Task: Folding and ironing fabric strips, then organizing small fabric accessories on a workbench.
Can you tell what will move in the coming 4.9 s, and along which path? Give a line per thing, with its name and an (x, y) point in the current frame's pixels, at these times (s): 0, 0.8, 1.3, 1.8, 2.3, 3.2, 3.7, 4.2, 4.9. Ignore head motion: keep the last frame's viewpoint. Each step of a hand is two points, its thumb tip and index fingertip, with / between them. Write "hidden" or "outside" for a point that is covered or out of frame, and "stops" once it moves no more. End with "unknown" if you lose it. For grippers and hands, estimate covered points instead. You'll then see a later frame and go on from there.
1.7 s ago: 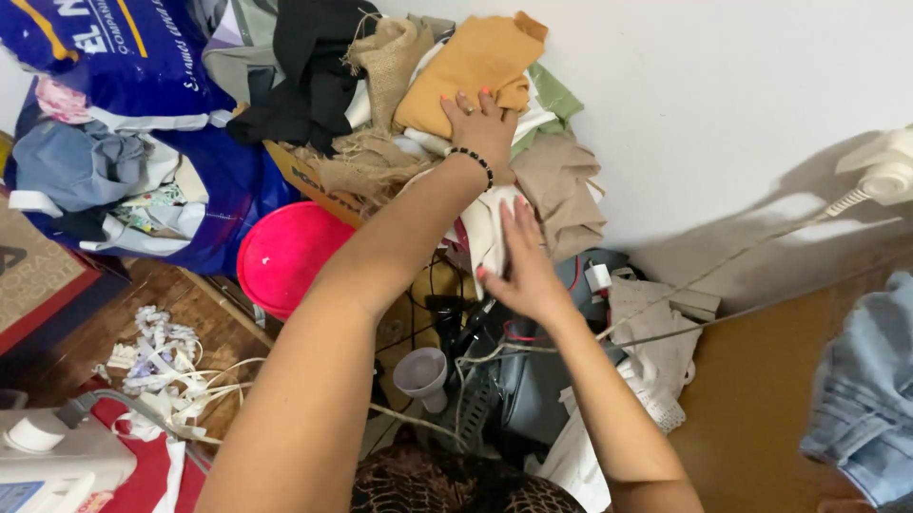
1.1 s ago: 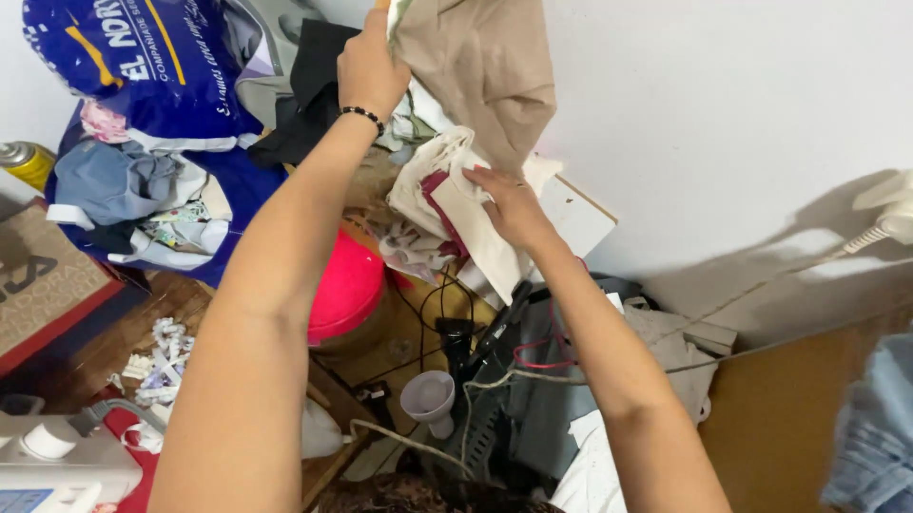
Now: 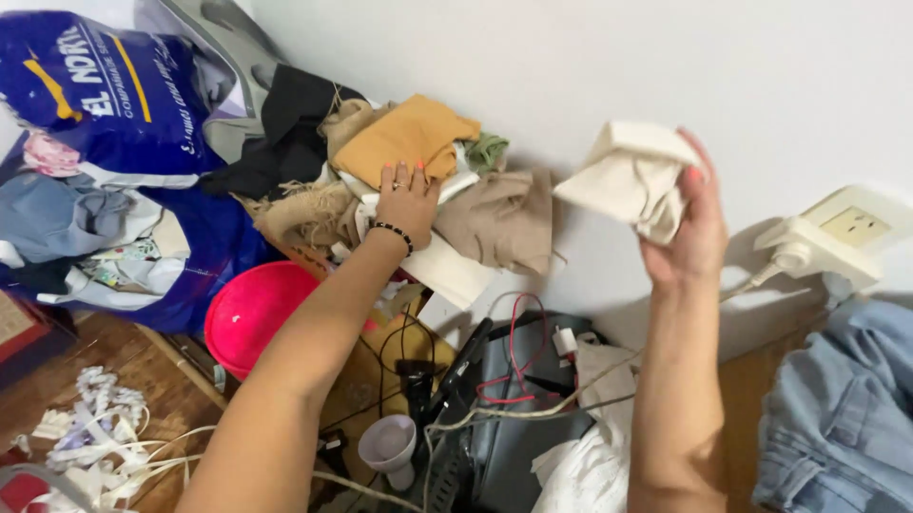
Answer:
stack of mustard, green and tan fabrics: (445, 178) outside stops
cream fabric piece: (631, 178) outside outside outside outside outside outside (73, 467) (73, 467)
tangled bundle of white, cream and lilac ribbons: (97, 430) (97, 430) (97, 430) (97, 430) (102, 440) outside hidden hidden outside
left hand: (430, 228)/(437, 184) outside outside outside outside outside outside (86, 385)/(91, 365) (76, 379)/(92, 374)
right hand: (691, 173)/(693, 144) outside/(360, 492) outside outside (95, 491)/(6, 476) outside unknown

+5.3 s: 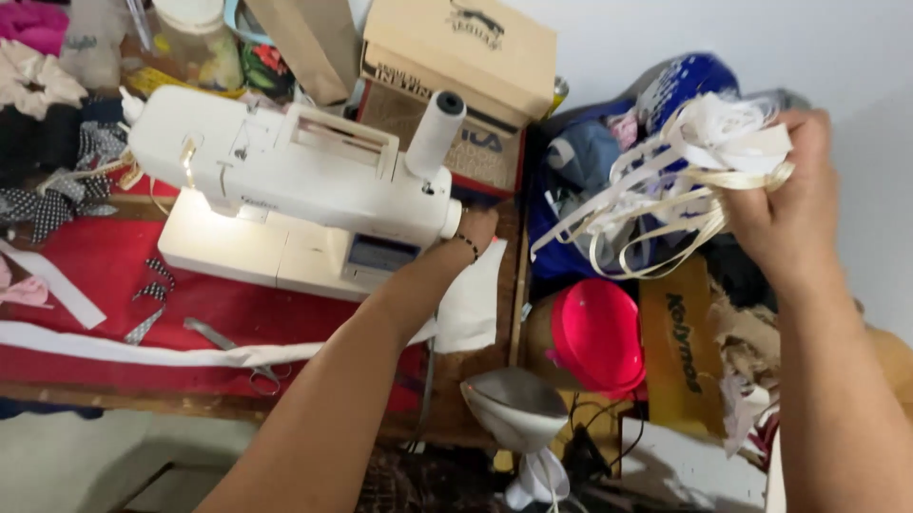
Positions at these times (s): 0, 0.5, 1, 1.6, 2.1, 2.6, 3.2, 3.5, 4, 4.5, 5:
tangled bundle of white, cream and lilac ribbons: (692, 164) (668, 190) (382, 295) (104, 220) (114, 120) (116, 132) (83, 179) (114, 232) (110, 236) (97, 199) (104, 149)
small pink fabric bow: (20, 294) (20, 294) (20, 294) (20, 294) (20, 294) (20, 294) (20, 294) hidden hidden hidden (32, 223)
left hand: (484, 225)/(488, 223) (534, 214)/(549, 211) (308, 302)/(343, 310) outside outside outside outside outside outside outside outside
right hand: (726, 163)/(765, 138) (693, 195)/(730, 165) (364, 332)/(349, 326) outside (0, 113)/(11, 98) outside outside (84, 243)/(61, 226) (9, 278)/outside outside outside

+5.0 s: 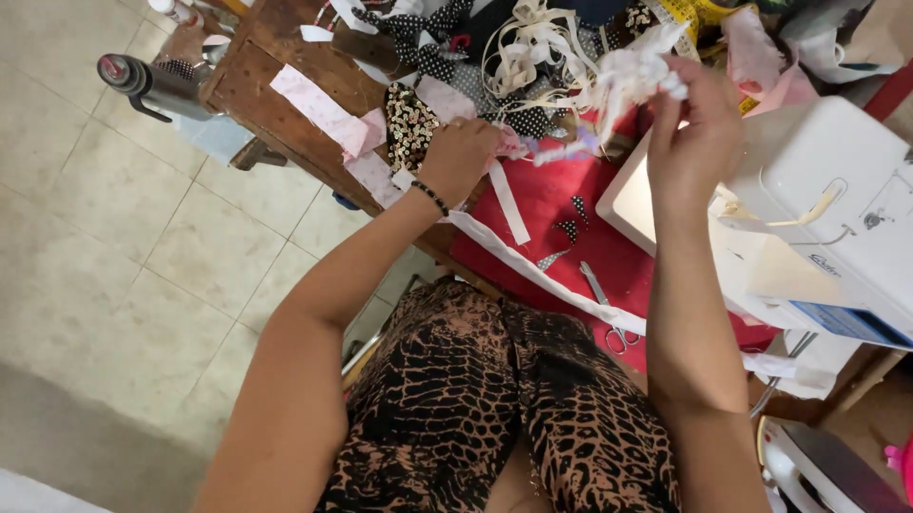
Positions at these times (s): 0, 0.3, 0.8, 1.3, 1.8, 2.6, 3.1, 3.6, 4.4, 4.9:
tangled bundle of white, cream and lilac ribbons: (599, 86) (556, 72) (556, 72) (556, 72) (562, 92) (601, 111) (600, 88) (587, 51) stops
small pink fabric bow: (506, 143) (504, 142) (545, 215) (550, 233) (554, 226) stops
short white ruffled trim piece: hidden hidden hidden hidden hidden (626, 203) (618, 198) (597, 173) (568, 223) (565, 218)
left hand: (486, 153)/(496, 139) (497, 160)/(491, 140) (529, 214)/(539, 205) (530, 175)/(528, 153) (554, 193)/(552, 180) (635, 171)/(637, 178) (632, 39)/(618, 46) (650, 70)/(659, 46) (556, 220)/(554, 220) (554, 211)/(553, 210)
right hand: (673, 100)/(660, 70) (624, 145)/(613, 109) (527, 241)/(551, 198) (566, 239)/(575, 225) (571, 172)/(566, 170) (637, 201)/(629, 195) (625, 219)/(627, 214) (604, 195)/(610, 193) (579, 239)/(574, 233) (569, 230)/(575, 223)

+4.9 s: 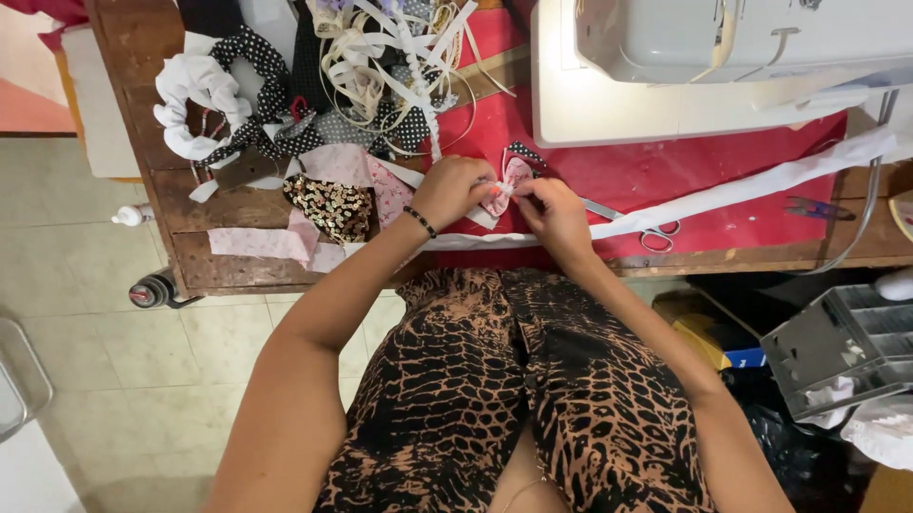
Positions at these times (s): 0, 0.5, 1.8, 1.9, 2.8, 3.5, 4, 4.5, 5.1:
tangled bundle of white, cream and lilac ribbons: (388, 60) (388, 60) (388, 60) (388, 60) (315, 8) outside outside outside outside
short white ruffled trim piece: (508, 188) (510, 187) (509, 189) (496, 180) (545, 218) hidden hidden hidden hidden
left hand: (495, 187)/(495, 185) (497, 181)/(498, 175) (494, 185)/(500, 165) (482, 188)/(488, 167) outside outside outside outside outside
right hand: (517, 200)/(516, 192) (527, 202)/(520, 194) (538, 204)/(529, 197) (539, 200)/(532, 191) (546, 235)/(539, 218) (472, 121)/(430, 98) (396, 24)/(385, 3) outside (340, 5)/outside

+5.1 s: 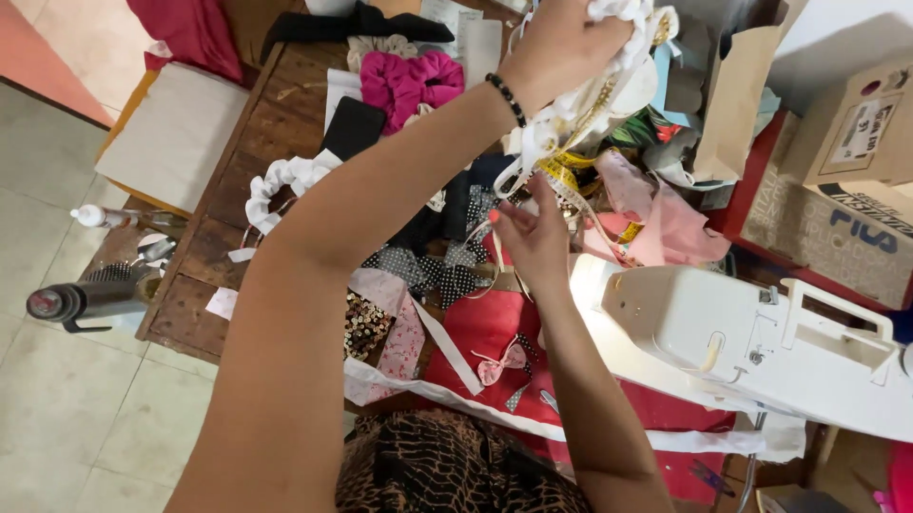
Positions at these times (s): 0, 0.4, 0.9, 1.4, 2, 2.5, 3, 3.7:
tangled bundle of white, cream and lilac ribbons: (588, 93) (584, 143) (449, 198) (231, 218) (511, 293) (620, 464) outside (901, 328)
left hand: (618, 26)/outside (584, 85)/(571, 102) (462, 186)/(472, 188) (218, 195)/(252, 195) (428, 270)/(461, 246) (573, 473)/(682, 479) outside outside
right hand: (496, 214)/(540, 172) (471, 223)/(496, 198) (505, 178)/(476, 141) (435, 206)/(420, 178) (444, 272)/(439, 255) (595, 446)/(583, 408) outside (909, 319)/(893, 317)

